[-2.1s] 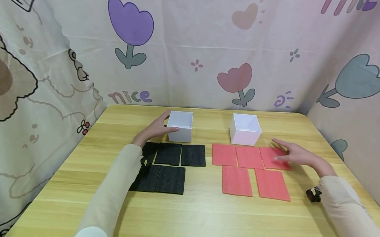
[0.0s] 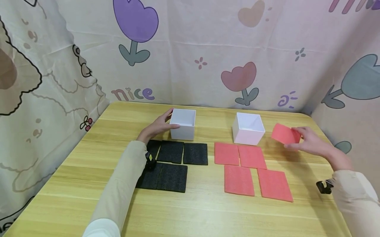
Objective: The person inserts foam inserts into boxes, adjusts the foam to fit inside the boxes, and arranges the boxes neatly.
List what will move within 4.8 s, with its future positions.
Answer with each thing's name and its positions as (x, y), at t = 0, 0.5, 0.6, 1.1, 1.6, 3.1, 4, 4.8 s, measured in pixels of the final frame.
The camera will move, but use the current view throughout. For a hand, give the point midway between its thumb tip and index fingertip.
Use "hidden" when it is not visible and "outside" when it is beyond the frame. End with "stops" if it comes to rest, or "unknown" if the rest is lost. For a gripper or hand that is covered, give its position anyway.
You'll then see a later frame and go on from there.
red foam square: (286, 135) (274, 126) (271, 124) (248, 118) (229, 117) (189, 117) (183, 117) (183, 117)
right hand: (288, 138) (276, 127) (273, 126) (249, 120) (229, 118) (187, 117) (181, 116) (181, 117)

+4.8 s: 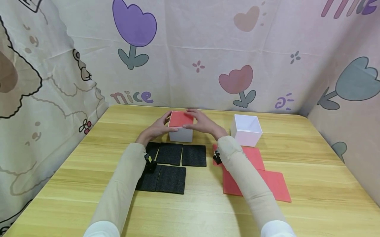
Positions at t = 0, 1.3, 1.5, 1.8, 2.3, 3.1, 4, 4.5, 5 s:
right hand: (180, 119) (169, 131) (168, 132) (168, 133) (168, 129) unknown

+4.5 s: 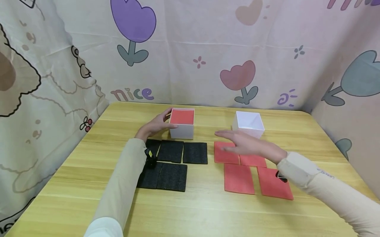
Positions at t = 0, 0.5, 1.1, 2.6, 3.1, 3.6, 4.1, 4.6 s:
red foam square: (274, 184) (274, 184) (274, 184) (270, 180) (254, 165) (235, 153) (225, 148) (216, 137)
right hand: (215, 143) (231, 159) (254, 173) (270, 185) (253, 169) (236, 157) (227, 150) (216, 138)

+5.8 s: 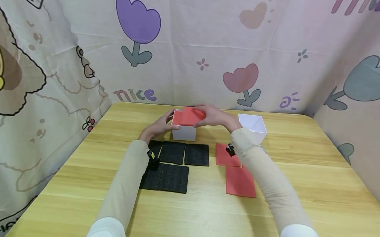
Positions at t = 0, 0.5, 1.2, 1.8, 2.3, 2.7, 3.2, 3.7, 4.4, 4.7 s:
red foam square: (192, 117) (185, 117) stops
right hand: (189, 117) (181, 117) (181, 118) (181, 117) (177, 120) (176, 128) (175, 128) (176, 129) (186, 131) (185, 130)

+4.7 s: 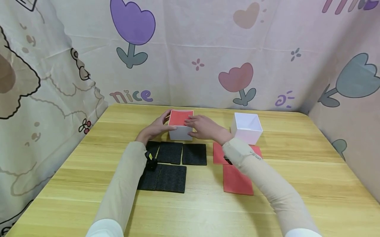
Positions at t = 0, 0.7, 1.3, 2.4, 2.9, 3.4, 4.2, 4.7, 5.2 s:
right hand: (182, 130) (178, 126) (172, 130) (177, 127) (203, 135) (232, 146) (253, 153) (252, 160) (254, 160)

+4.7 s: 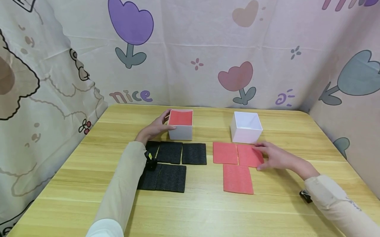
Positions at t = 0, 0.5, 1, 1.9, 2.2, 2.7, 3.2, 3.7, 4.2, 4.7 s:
red foam square: (251, 156) (252, 157) (253, 156) (231, 152) (219, 148) (204, 137) (193, 122) (184, 117) (179, 116) (178, 117)
right hand: (252, 159) (254, 159) (256, 158) (234, 153) (223, 148) (208, 138) (197, 123) (187, 118) (180, 117) (179, 117)

